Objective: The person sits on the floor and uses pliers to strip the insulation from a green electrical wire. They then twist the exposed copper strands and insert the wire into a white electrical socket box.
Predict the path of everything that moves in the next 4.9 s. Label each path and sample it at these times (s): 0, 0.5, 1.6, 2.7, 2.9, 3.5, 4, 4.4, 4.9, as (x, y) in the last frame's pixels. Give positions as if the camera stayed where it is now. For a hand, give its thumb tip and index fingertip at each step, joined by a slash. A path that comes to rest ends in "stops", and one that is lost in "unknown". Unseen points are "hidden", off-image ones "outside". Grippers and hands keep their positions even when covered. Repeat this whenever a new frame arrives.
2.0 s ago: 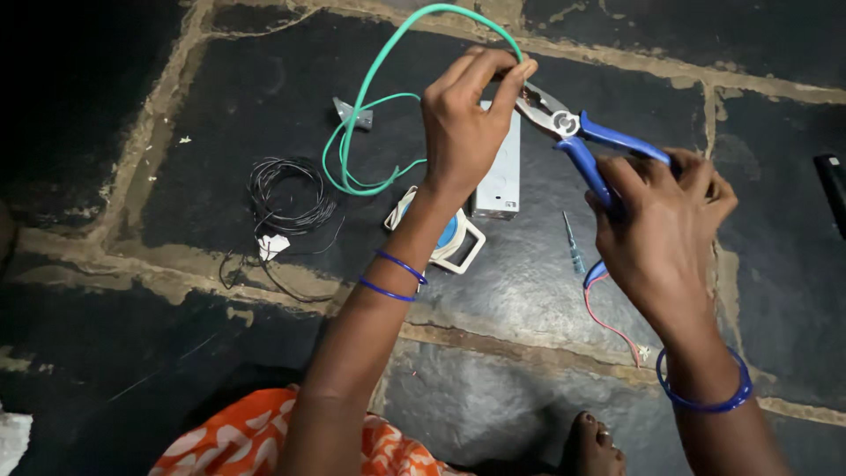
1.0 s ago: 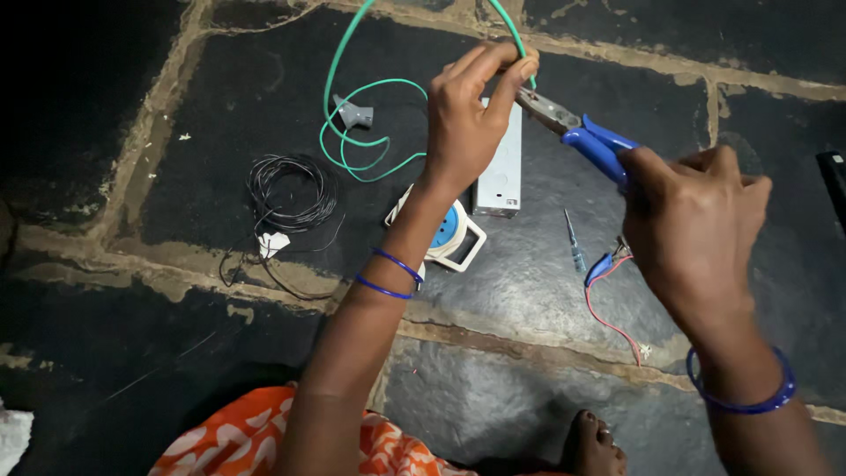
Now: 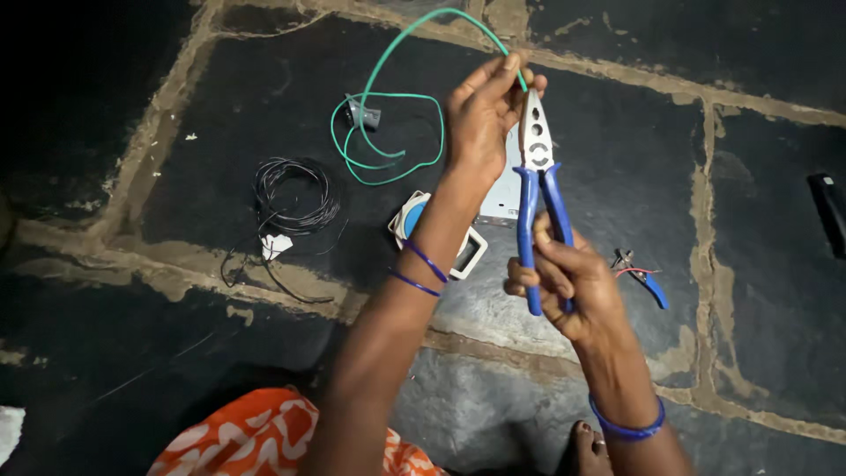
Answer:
thick green electrical wire: (403, 34) (310, 13) (342, 29) (400, 28) (399, 33) (348, 17) (343, 23) (348, 23) (350, 22)
large blue-handled pliers: (541, 188) (557, 191) (582, 162) (528, 195) (523, 191) (565, 173) (584, 148) (582, 141) (583, 135)
left hand: (509, 63)/(520, 63) (454, 22)/(458, 26) (504, 44)/(497, 57) (499, 51)/(511, 50) (505, 59)/(515, 61) (478, 20)/(474, 29) (487, 24)/(481, 41) (501, 26)/(491, 44) (506, 23)/(494, 40)
right hand: (545, 231)/(541, 232) (542, 241)/(550, 225) (608, 209)/(590, 185) (545, 248)/(551, 245) (527, 247)/(519, 242) (564, 224)/(564, 197) (598, 205)/(582, 180) (601, 201)/(581, 173) (616, 188)/(585, 160)

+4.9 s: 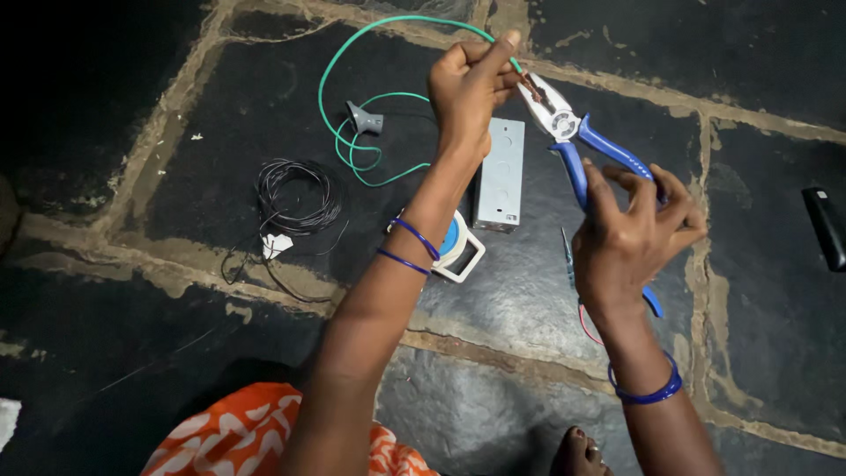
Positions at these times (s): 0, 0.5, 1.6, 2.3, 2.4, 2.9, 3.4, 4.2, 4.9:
thick green electrical wire: (360, 32) (374, 26) (367, 19) (373, 31) (373, 31) (386, 18) (404, 22) (404, 38) (360, 31)
large blue-handled pliers: (582, 148) (582, 151) (574, 188) (594, 165) (593, 165) (583, 168) (554, 194) (560, 195) (558, 171)
left hand: (510, 38)/(498, 54) (508, 35)/(507, 51) (511, 27)/(509, 38) (532, 37)/(521, 53) (532, 36)/(521, 52) (519, 31)/(524, 50) (518, 33)/(535, 36) (536, 73)/(545, 96) (498, 23)/(507, 49)
right hand: (613, 200)/(583, 172) (606, 207)/(594, 181) (561, 237)/(567, 217) (600, 224)/(588, 198) (601, 227)/(588, 201) (590, 225)/(593, 211) (570, 247)/(556, 243) (578, 246)/(559, 243) (541, 238)/(549, 216)

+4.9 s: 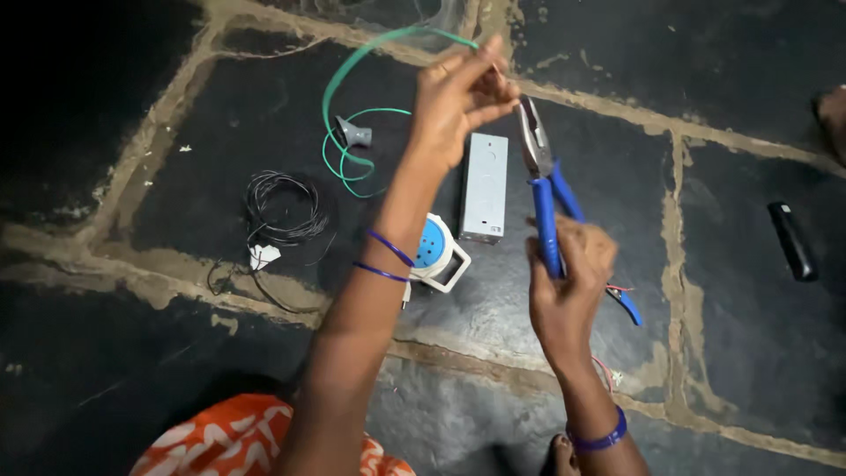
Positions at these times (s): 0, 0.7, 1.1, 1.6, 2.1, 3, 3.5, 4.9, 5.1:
thick green electrical wire: (357, 56) (390, 84) (387, 85) (376, 66) (370, 54) (384, 83) (403, 102) (382, 86) (381, 94)
large blue-handled pliers: (547, 188) (591, 176) (592, 175) (588, 174) (573, 199) (616, 181) (606, 179) (566, 201) (560, 204)
left hand: (487, 50)/(496, 73) (542, 83)/(540, 108) (534, 78)/(534, 106) (525, 65)/(531, 96) (537, 65)/(540, 97) (524, 73)/(530, 97) (536, 92)/(556, 99) (526, 98)/(542, 99) (523, 109)/(537, 109)
right hand: (532, 253)/(539, 231) (604, 218)/(588, 209) (611, 223)/(594, 211) (610, 235)/(598, 206) (605, 249)/(578, 255) (616, 235)/(614, 218) (606, 232)/(598, 213) (592, 244)/(571, 248) (573, 249)/(563, 254)

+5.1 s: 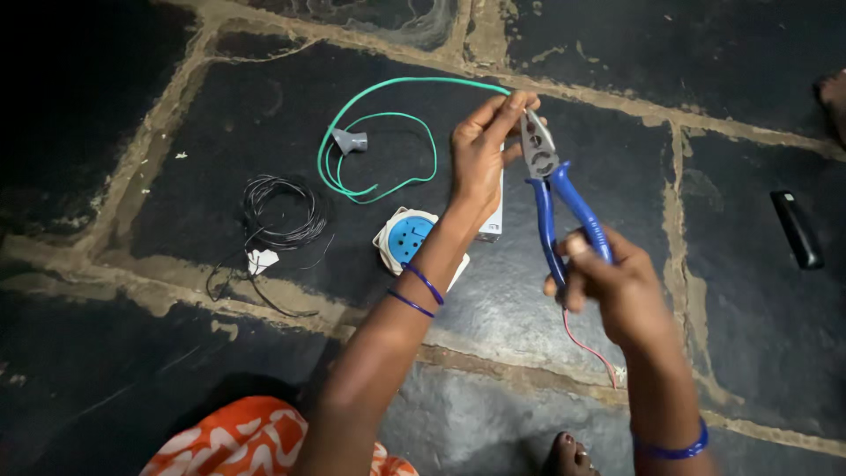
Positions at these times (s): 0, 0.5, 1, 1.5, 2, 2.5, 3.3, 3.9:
thick green electrical wire: (370, 89) (341, 94) (351, 132) (371, 153) (395, 152) (412, 187) (431, 218) (431, 210)
large blue-handled pliers: (554, 196) (579, 196) (577, 202) (569, 197) stops
left hand: (514, 100)/(528, 100) (474, 116)/(485, 105) (497, 158)/(504, 148) (500, 165)/(515, 156) (516, 174)/(533, 167) (535, 195)/(537, 189) (540, 203)/(539, 198) (541, 195)/(542, 185)
right hand: (568, 241)/(558, 246) (569, 214)/(572, 219) (562, 216)/(576, 222) (578, 177)/(589, 166) (544, 175)/(544, 164) (560, 203)/(564, 194) (556, 268)/(580, 265) (559, 305)/(613, 295)

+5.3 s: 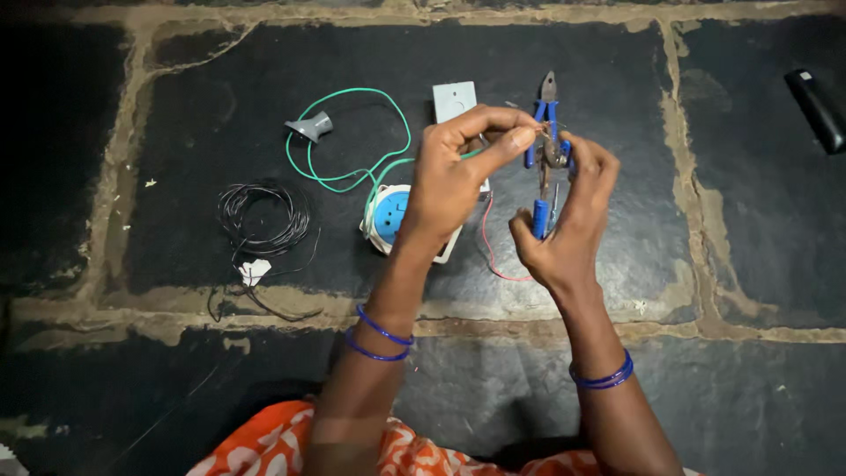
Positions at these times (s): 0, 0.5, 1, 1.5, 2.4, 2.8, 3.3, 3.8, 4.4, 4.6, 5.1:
thick green electrical wire: (389, 167) (391, 170) (397, 172) (381, 150) (351, 130) (341, 123) (348, 121) (354, 116) (360, 116) (359, 116) (384, 134)
small blue-handled wire stripper: (554, 178) (567, 183) (588, 181) (599, 181) (581, 178) (589, 181) hidden (592, 187) (594, 184) (588, 186) (576, 189)
right hand: (528, 211)/(567, 138) (528, 219)/(568, 140) (533, 211)/(579, 134) (534, 216)/(573, 137) (536, 221)/(578, 139) (542, 224)/(582, 149) (541, 219)/(577, 153) (549, 226)/(575, 169) (549, 225)/(584, 160) (552, 220)/(579, 166) (550, 225)/(573, 157)

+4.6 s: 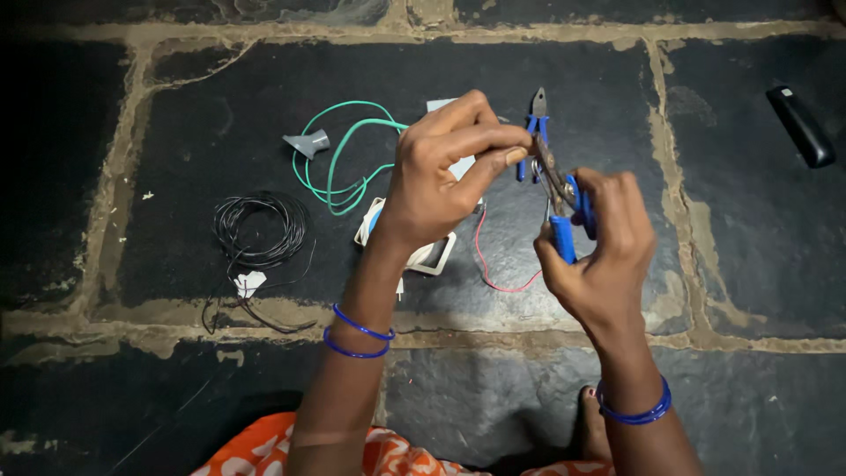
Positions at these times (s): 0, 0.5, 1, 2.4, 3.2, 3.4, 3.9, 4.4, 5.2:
thick green electrical wire: (354, 126) (379, 143) (380, 146) (375, 159) (323, 154) (326, 157) (324, 157) (327, 151) (387, 169)
small blue-handled wire stripper: (563, 196) (560, 194) (559, 184) (572, 159) (584, 169) (583, 167) (584, 173) (584, 174) (553, 210)
left hand: (517, 153)/(523, 140) (519, 156)/(528, 145) (519, 150)/(529, 140) (505, 145)/(518, 151) (530, 134)/(525, 122) (530, 147)/(531, 120) (532, 150)/(535, 120) (534, 148)/(532, 125) (532, 119)/(540, 104)
right hand: (547, 226)/(573, 173) (545, 231)/(566, 164) (543, 224)/(576, 148) (581, 194)/(605, 116) (572, 211)/(623, 132) (570, 209)/(622, 131) (583, 198)/(605, 146) (581, 197)/(598, 147) (552, 252)/(521, 181)

